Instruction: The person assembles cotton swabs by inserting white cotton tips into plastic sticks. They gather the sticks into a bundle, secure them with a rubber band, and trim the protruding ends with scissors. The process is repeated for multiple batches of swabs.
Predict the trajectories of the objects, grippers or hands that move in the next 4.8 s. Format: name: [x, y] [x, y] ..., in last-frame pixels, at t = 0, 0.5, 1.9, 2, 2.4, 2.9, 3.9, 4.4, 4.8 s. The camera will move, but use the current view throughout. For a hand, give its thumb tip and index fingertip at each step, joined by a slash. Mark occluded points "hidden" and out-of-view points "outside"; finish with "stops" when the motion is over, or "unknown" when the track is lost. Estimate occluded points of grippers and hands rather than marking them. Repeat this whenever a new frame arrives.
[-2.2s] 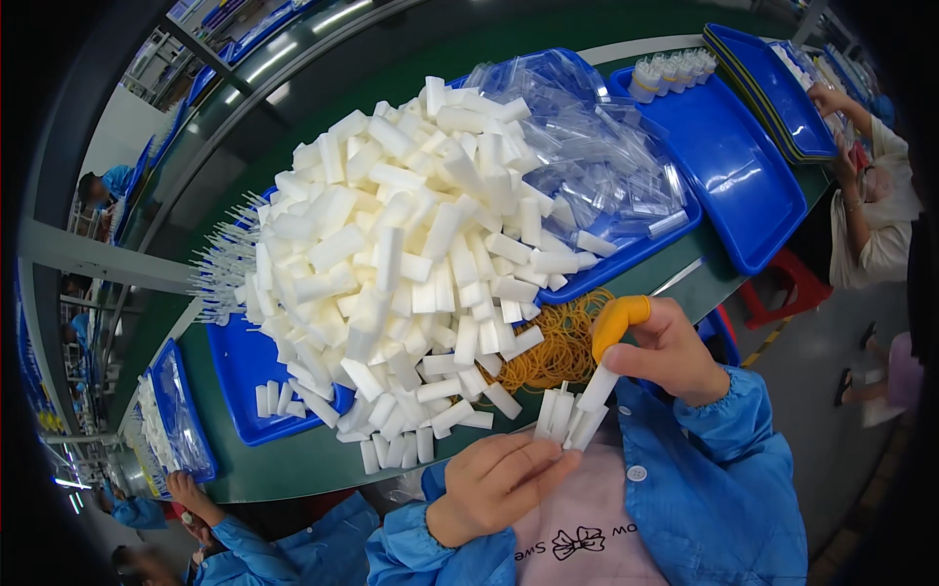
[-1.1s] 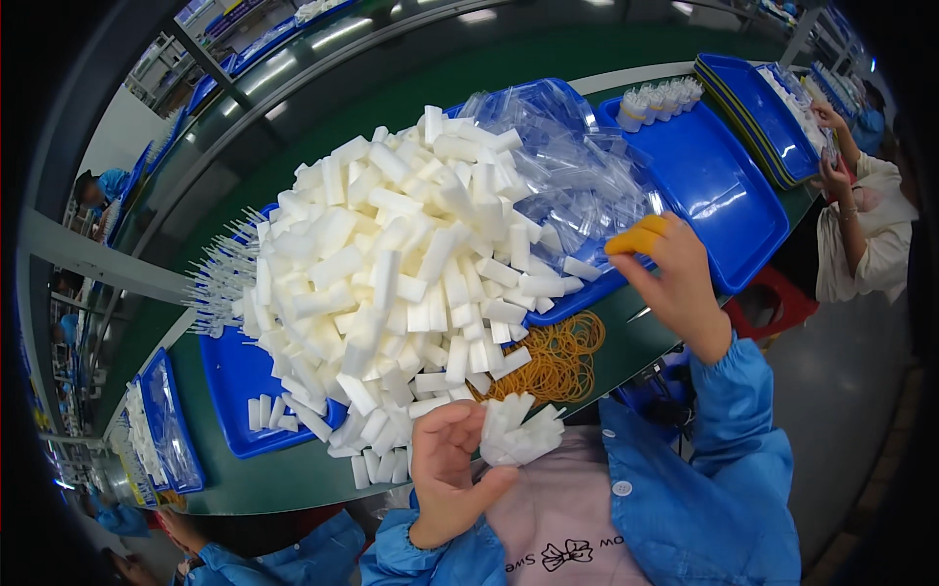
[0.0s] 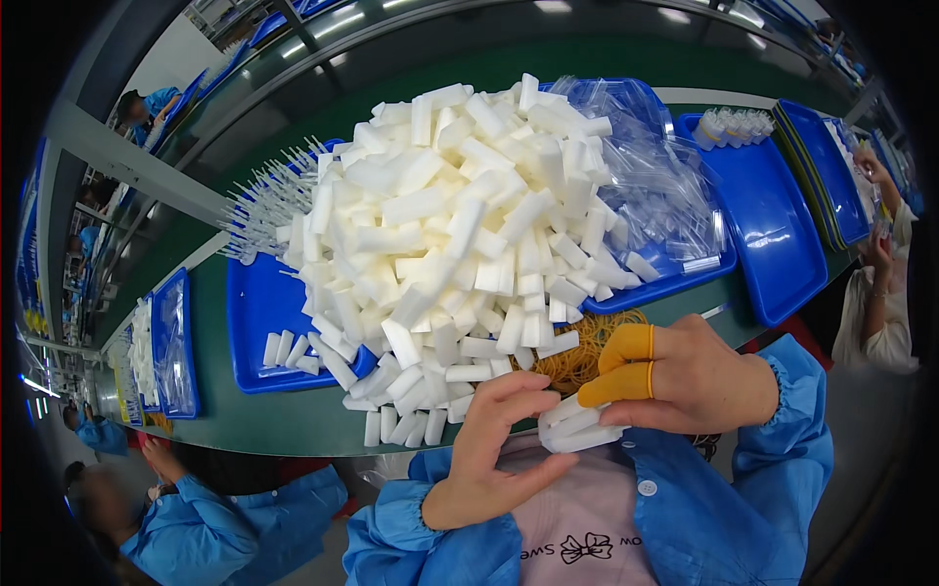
bundle of white swab sticks: [577, 425] [561, 406] [549, 423] [544, 420] [545, 426] [549, 423] [562, 411] [574, 417] [571, 406]
clear plastic tube: hidden hidden [617, 430] [613, 431] [608, 426] [605, 430] [615, 410] [596, 424] hidden
left hand: [570, 455]/[550, 393] [528, 423]/[535, 358] [559, 456]/[542, 416] [555, 453]/[537, 414] [553, 455]/[545, 433] [552, 453]/[552, 427] [542, 458]/[520, 409] [557, 462]/[534, 414] [545, 441]/[525, 395]
right hand: [622, 413]/[588, 383] [632, 563]/[601, 540] [626, 431]/[648, 399] [622, 433]/[644, 404] [615, 428]/[635, 399] [610, 443]/[629, 408] [618, 430]/[640, 382] [598, 437]/[616, 399] [686, 263]/[699, 244]

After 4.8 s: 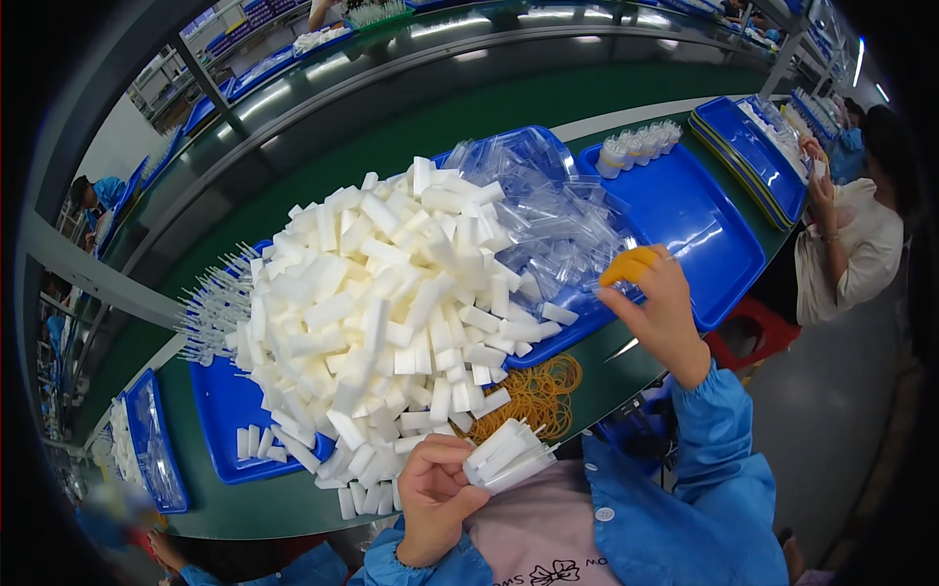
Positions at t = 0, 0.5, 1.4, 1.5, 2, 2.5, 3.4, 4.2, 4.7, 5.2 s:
bundle of white swab sticks: [508, 457] [508, 456] [520, 461] [519, 459] [524, 455] [527, 461] [531, 458] [503, 439] [490, 435] [489, 432]
clear plastic tube: hidden hidden [570, 419] [568, 420] [576, 428] [566, 442] [569, 432] [540, 429] [523, 421] [525, 417]
left hand: [490, 492]/[463, 455] [490, 490]/[464, 454] [501, 498]/[478, 455] [507, 499]/[478, 445] [526, 502]/[506, 457] [525, 504]/[512, 466] [517, 507]/[490, 459] [502, 459]/[486, 439] [491, 453]/[476, 433] [499, 449]/[466, 420]
right hand: [600, 301]/[611, 279] [588, 276]/[594, 253] [591, 430]/[581, 362] [587, 432]/[572, 384] [597, 440]/[578, 394] [583, 446]/[572, 408] [587, 422]/[586, 397] [553, 430]/[563, 393] [541, 403]/[545, 384] [547, 401]/[550, 375]

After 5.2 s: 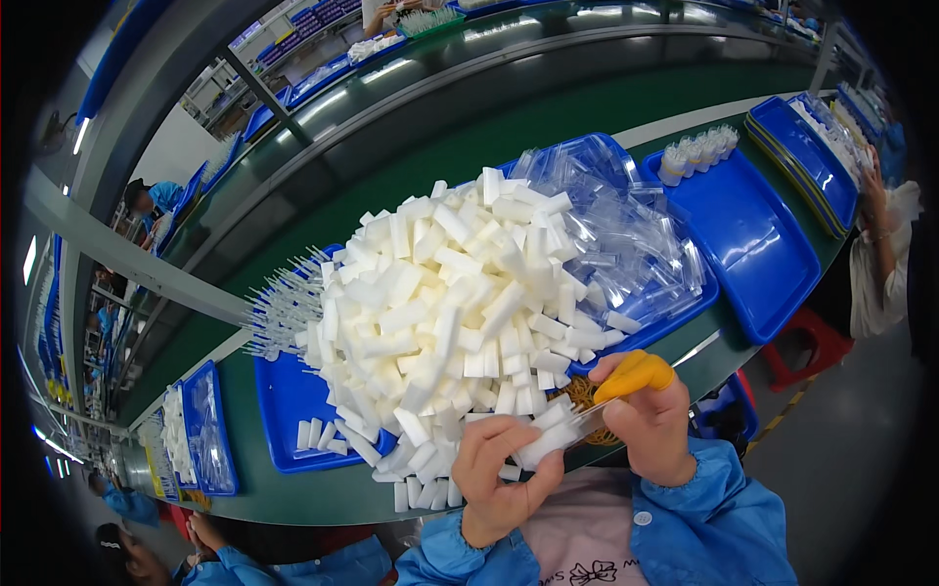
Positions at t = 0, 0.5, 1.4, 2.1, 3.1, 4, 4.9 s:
bundle of white swab sticks: [549, 435] [562, 434] [570, 437] [570, 433] [568, 429] [589, 440] [599, 448]
clear plastic tube: [584, 422] [606, 418] hidden hidden hidden hidden hidden
clear plastic tube: hidden hidden hidden hidden [663, 353] [638, 414] [642, 428]
left hand: [556, 452]/[527, 423] [542, 471]/[520, 432] [557, 477]/[533, 427] [554, 473]/[533, 423] [567, 464]/[532, 402] [588, 481]/[569, 435] [593, 487]/[592, 442]
right hand: [606, 408]/[611, 382] [630, 406]/[625, 382] [631, 406]/[632, 375] [633, 297]/[604, 289] [703, 352]/[684, 325] [661, 394]/[658, 383] [651, 429]/[657, 398]

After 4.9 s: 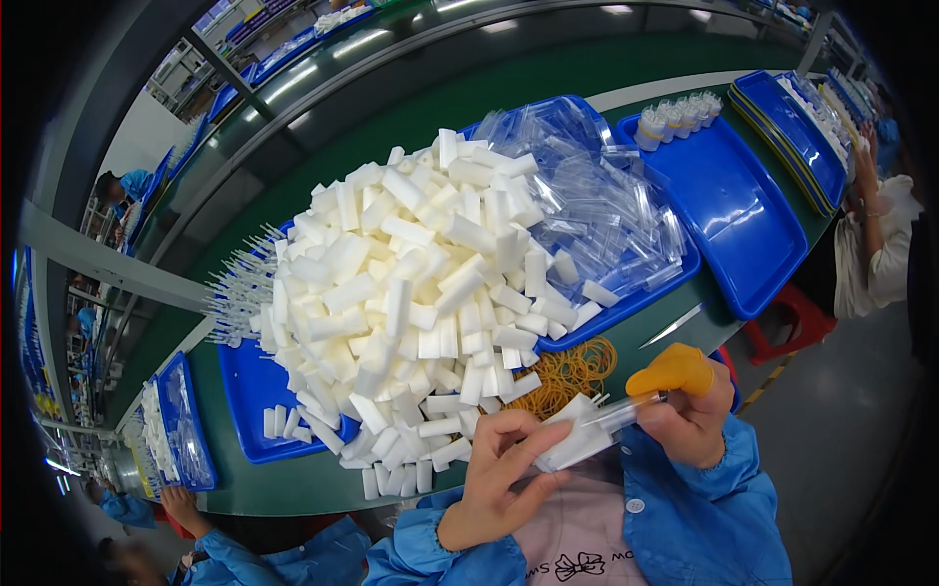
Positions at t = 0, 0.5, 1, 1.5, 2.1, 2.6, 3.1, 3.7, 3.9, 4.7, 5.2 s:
bundle of white swab sticks: [572, 434] [580, 447] [572, 454] [572, 477] [568, 503] [569, 507] [567, 458] [558, 443] [554, 434] [530, 429] [527, 423]
clear plastic tube: [619, 415] [616, 432] [609, 416] [593, 485] [584, 502] [586, 500] [586, 468] [574, 456] [570, 451] hidden hidden
left hand: [567, 476]/[564, 428] [566, 489]/[567, 452] [559, 497]/[544, 457] [553, 522]/[541, 492] [556, 546]/[576, 479] [555, 551]/[575, 509] [555, 517]/[509, 447] [549, 490]/[521, 440] [536, 478]/[509, 430] [504, 466]/[481, 425] [512, 463]/[480, 425]
right hand: [629, 416]/[636, 381] [626, 439]/[634, 394] [630, 392]/[620, 384] [608, 473]/[599, 454] [593, 496]/[589, 477] [590, 501]/[581, 479] [600, 463]/[592, 432] [587, 458]/[589, 425] [586, 466]/[589, 416] [622, 267]/[613, 241] [647, 291]/[639, 251]

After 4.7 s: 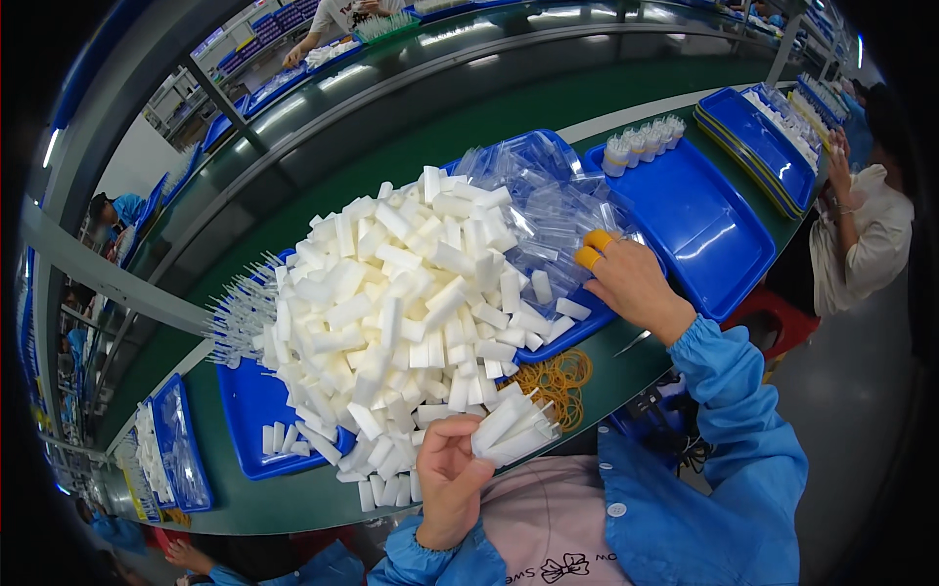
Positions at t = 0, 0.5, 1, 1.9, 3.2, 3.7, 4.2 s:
clear plastic tube: hidden [584, 298] [582, 395] [569, 404] hidden hidden hidden
left hand: [492, 464]/[469, 427] [499, 462]/[467, 428] [528, 473]/[489, 439] [515, 460]/[487, 414] [489, 462]/[465, 424] stops
right hand: [593, 284]/[584, 261] [612, 300]/[602, 266] [594, 401]/[592, 360] [583, 405]/[584, 373] [608, 292]/[605, 278] [616, 291]/[607, 277] [620, 289]/[607, 271]

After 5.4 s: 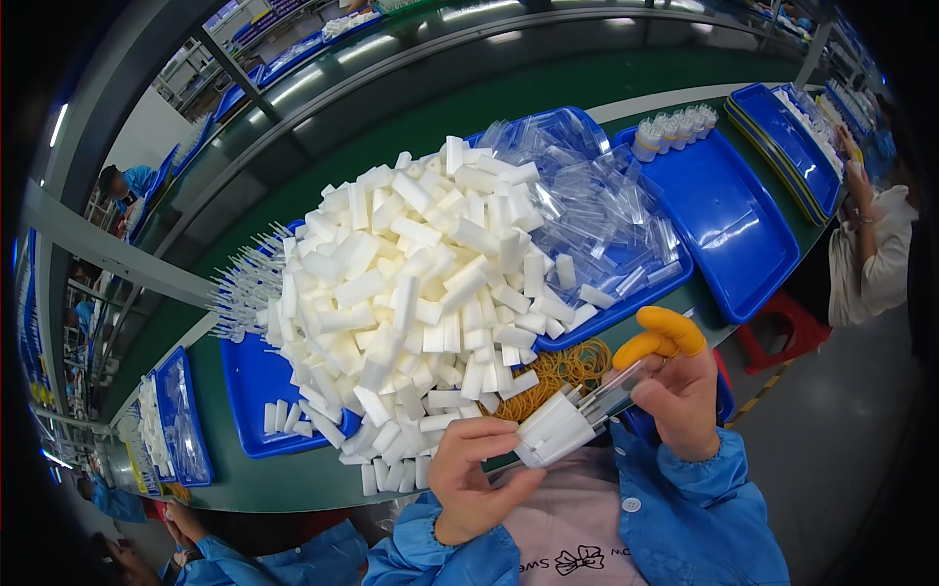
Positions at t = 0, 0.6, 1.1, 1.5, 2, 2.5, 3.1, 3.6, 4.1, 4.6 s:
bundle of white swab sticks: [556, 429] [561, 436] [567, 450] [561, 449] [566, 439] [556, 453] [558, 472] [546, 471] [544, 465] [549, 448]
clear plastic tube: [613, 391] [605, 410] [620, 461] [616, 450] [591, 422] hidden hidden hidden hidden hidden
left hand: [541, 473]/[510, 434] [552, 475]/[557, 435] [550, 484]/[563, 463] [544, 480]/[560, 469] [567, 487]/[533, 390] [545, 454]/[571, 416] [536, 456]/[581, 438] [531, 455]/[571, 445] [523, 440]/[569, 436] [551, 471]/[578, 437]
right hand: [635, 391]/[643, 314] [624, 414]/[631, 348] [627, 476]/[662, 464] [630, 460]/[638, 419] [614, 415]/[605, 343] [572, 497]/[550, 398] [555, 504]/[537, 440] [550, 505]/[530, 439] [551, 496]/[531, 430] [555, 485]/[548, 405]

